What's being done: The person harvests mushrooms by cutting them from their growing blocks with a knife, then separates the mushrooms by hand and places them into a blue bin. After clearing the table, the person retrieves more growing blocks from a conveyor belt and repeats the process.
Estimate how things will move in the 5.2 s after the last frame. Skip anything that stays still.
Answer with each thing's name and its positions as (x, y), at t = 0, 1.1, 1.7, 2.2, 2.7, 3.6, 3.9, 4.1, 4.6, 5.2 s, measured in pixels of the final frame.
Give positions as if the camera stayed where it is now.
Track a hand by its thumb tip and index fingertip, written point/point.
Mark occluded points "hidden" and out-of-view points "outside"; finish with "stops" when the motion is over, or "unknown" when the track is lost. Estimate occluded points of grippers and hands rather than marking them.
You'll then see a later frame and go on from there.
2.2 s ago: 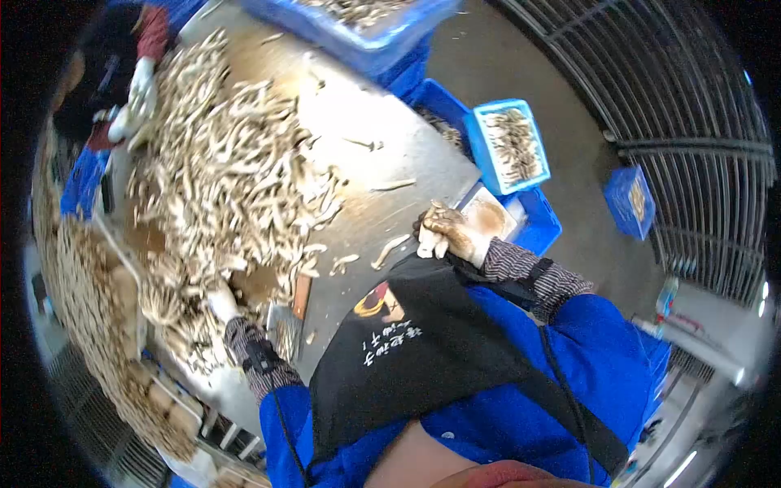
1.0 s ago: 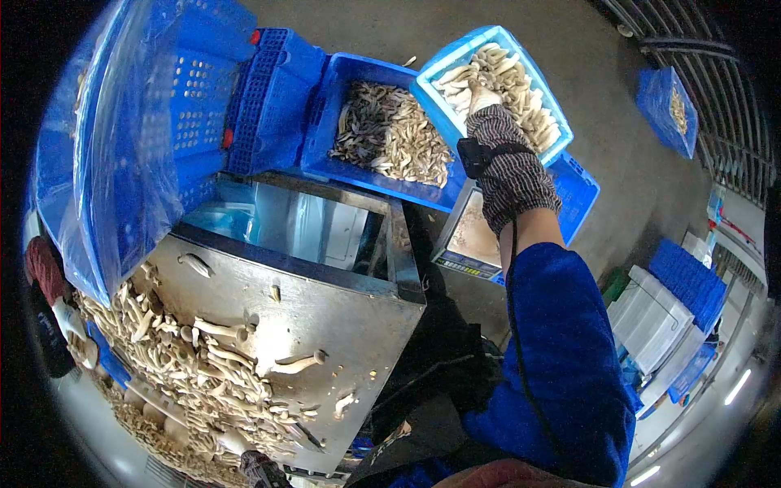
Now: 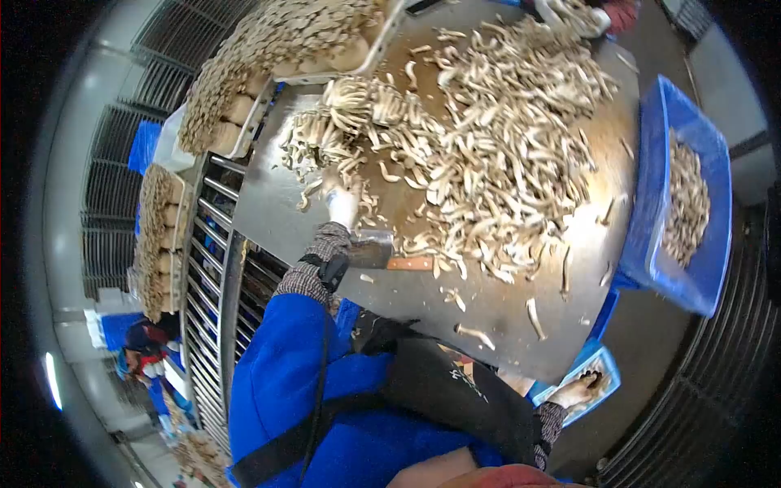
mushroom cluster: (338, 159) (429, 202) (458, 223) (441, 246) (445, 258) (469, 237) (451, 241) (420, 220) (392, 199) (408, 222)
left hand: (357, 181)/(335, 175) (421, 241)/(418, 204) (384, 193)/(409, 188) (435, 233)/(449, 234) (442, 253)/(443, 236) (471, 247)/(471, 234) (451, 243)/(455, 231) (429, 229)/(433, 218) (393, 210)/(391, 203) (419, 226)/(422, 219)
right hand: (597, 375)/(603, 374) (432, 224)/(452, 191) (471, 244)/(490, 219) (453, 240)/(450, 234) (472, 254)/(476, 251) (481, 244)/(486, 237) (476, 244)/(477, 237) (483, 243)/(490, 230) (438, 258)/(443, 235) (451, 238)/(461, 220)

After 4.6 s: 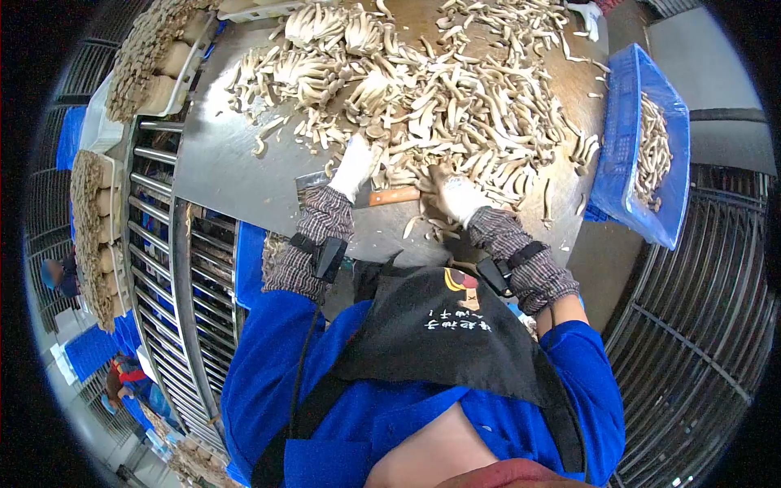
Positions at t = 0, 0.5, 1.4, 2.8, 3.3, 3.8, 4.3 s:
mushroom cluster: (376, 132) (406, 155) (438, 166) (436, 163) (422, 139) (436, 152) (428, 138)
left hand: (378, 144)/(373, 137) (420, 157)/(419, 151) (450, 179)/(456, 164) (432, 179)/(447, 157) (430, 156)/(441, 143) (413, 148)/(434, 127) (431, 159)/(432, 128)
right hand: (432, 192)/(434, 168) (465, 168)/(464, 151) (478, 156)/(469, 147) (458, 170)/(457, 138) (474, 167)/(472, 154) (471, 167)/(474, 156) (465, 162)/(465, 147)

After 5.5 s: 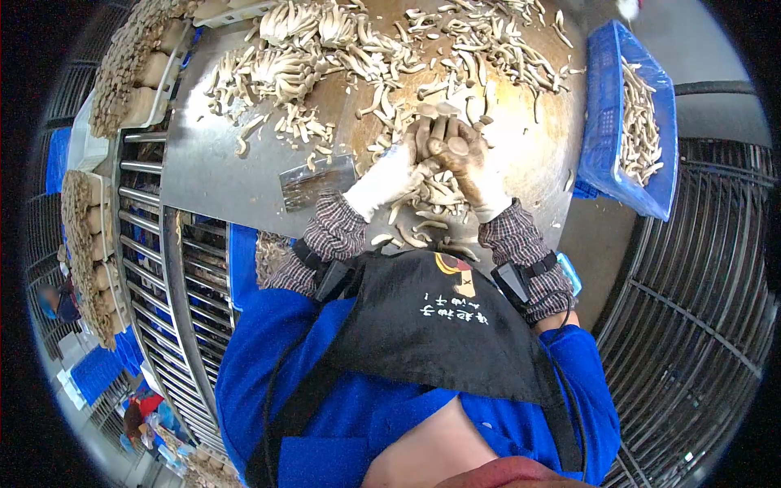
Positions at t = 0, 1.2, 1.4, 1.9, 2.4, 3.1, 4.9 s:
mushroom cluster: (427, 137) (422, 130) (407, 125) (424, 157) hidden hidden hidden
handful of large mushrooms: hidden (460, 128) (458, 135) (448, 149) (455, 134) (549, 241) (571, 296)
mushroom cluster: (283, 73) (283, 73) (283, 73) (283, 73) (283, 73) (283, 78) (448, 156)
left hand: (431, 157)/(418, 121) (433, 157)/(425, 124) (413, 141)/(416, 124) (432, 166)/(428, 161) (386, 131)/(372, 116) (269, 97)/(268, 68) (450, 165)/(446, 149)
right hand: (439, 142)/(440, 128) (436, 147)/(434, 133) (454, 137)/(447, 132) (438, 150)/(431, 140) (449, 136)/(447, 128) (559, 234)/(554, 231) (567, 290)/(568, 289)

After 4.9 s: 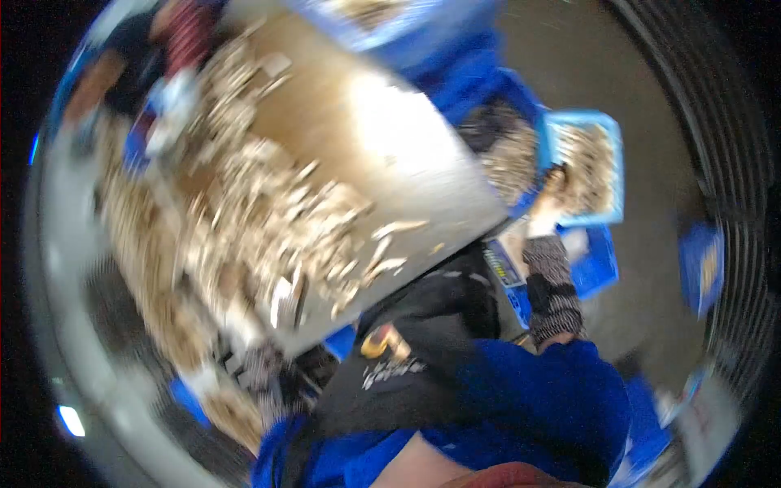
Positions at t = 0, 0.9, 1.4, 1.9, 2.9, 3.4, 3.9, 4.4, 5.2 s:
mushroom cluster: (226, 290) (201, 305) (198, 304) (204, 305) (209, 307) (216, 302) (226, 289) (213, 297) (219, 279)
left hand: (238, 287)/(235, 274) (229, 291)/(222, 274) (231, 292)/(221, 276) (238, 297)/(223, 280) (237, 295)/(229, 278) (236, 301)/(234, 280) (245, 286)/(247, 267) (240, 289)/(231, 268) (245, 269)/(239, 253)
right hand: (551, 174)/(557, 167) (234, 285)/(235, 271) (225, 280)/(225, 266) (238, 282)/(233, 268) (242, 284)/(238, 263) (258, 261)/(242, 257) (245, 253)/(243, 234) (239, 278)/(242, 262) (246, 258)/(248, 242)

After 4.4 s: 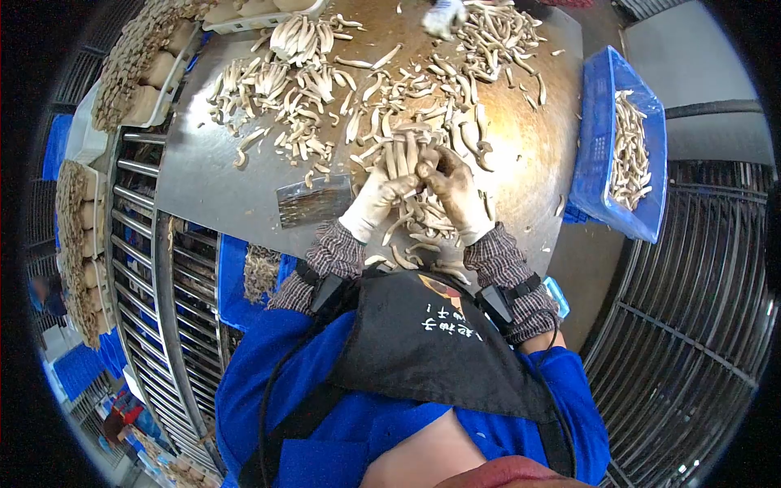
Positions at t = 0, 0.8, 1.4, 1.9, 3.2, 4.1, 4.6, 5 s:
mushroom cluster: (403, 152) (411, 145) (397, 129) (379, 129) hidden hidden hidden hidden
handful of long mushrooms: hidden hidden hidden hidden hidden hidden (308, 77) (323, 36)
left hand: (408, 176)/(406, 144) (423, 167)/(411, 140) (410, 145)/(399, 127) (411, 153)/(403, 136) (416, 142)/(417, 144) (396, 118)/(380, 108) (319, 79)/(310, 69) (333, 48)/(314, 25)
right hand: (422, 169)/(426, 159) (435, 163)/(435, 150) (463, 141)/(454, 134) (438, 151)/(454, 125) (442, 141)/(436, 138) (466, 112)/(470, 107) (393, 151)/(389, 135) (361, 116)/(349, 111)

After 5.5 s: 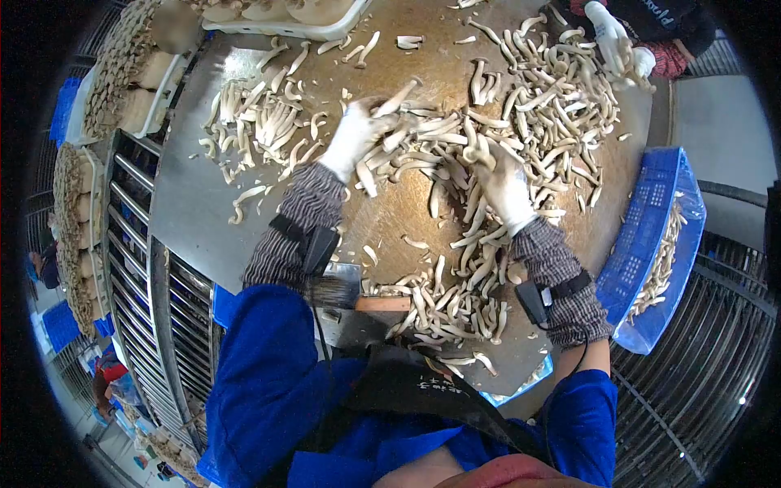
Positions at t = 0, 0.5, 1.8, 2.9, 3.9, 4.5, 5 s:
handful of long mushrooms: (395, 102) (383, 158) hidden hidden hidden hidden hidden
small bunch of loose mushrooms: hidden hidden (230, 128) (230, 128) (230, 128) (222, 129) (445, 114)
left hand: (396, 120)/(391, 101) (372, 167)/(378, 146) (334, 122)/(314, 120) (487, 268)/(494, 255) (475, 251)/(475, 237) (219, 124)/(204, 118) (438, 114)/(443, 90)
right hand: (474, 168)/(479, 143) (466, 106)/(481, 92) (477, 130)/(487, 107) (553, 351)/(566, 346) (491, 229)/(493, 212) (503, 230)/(536, 201) (422, 198)/(414, 179)

